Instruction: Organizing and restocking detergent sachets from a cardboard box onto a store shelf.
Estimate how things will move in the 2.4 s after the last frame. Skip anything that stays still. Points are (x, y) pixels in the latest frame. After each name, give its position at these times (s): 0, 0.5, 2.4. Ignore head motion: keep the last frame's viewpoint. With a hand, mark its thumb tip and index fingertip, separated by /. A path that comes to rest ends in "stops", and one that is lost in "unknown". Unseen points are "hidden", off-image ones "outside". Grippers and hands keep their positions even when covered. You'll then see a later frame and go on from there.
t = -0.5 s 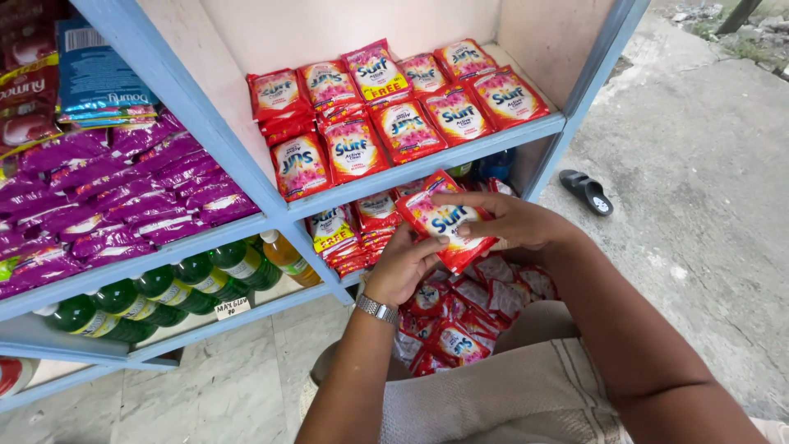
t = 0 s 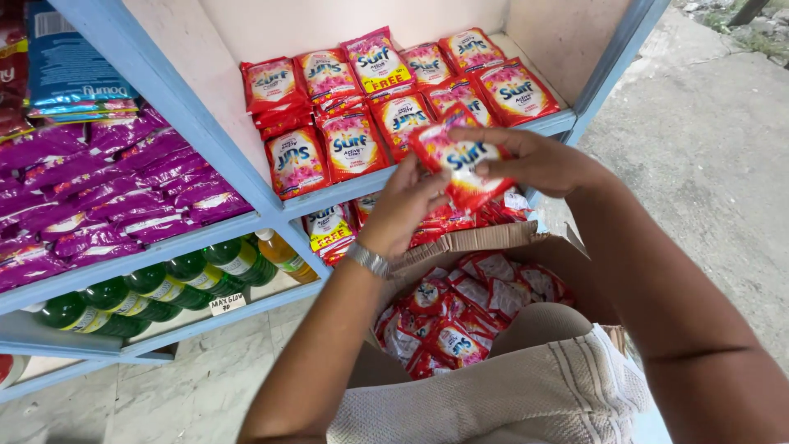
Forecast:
stack of red Surf detergent sachets: (461, 158) (447, 51) hidden
left hand: (445, 173)/(441, 147) (430, 51)/(424, 30) (426, 112)/(422, 100)
right hand: (476, 176)/(451, 138) (452, 72)/(438, 32) unknown

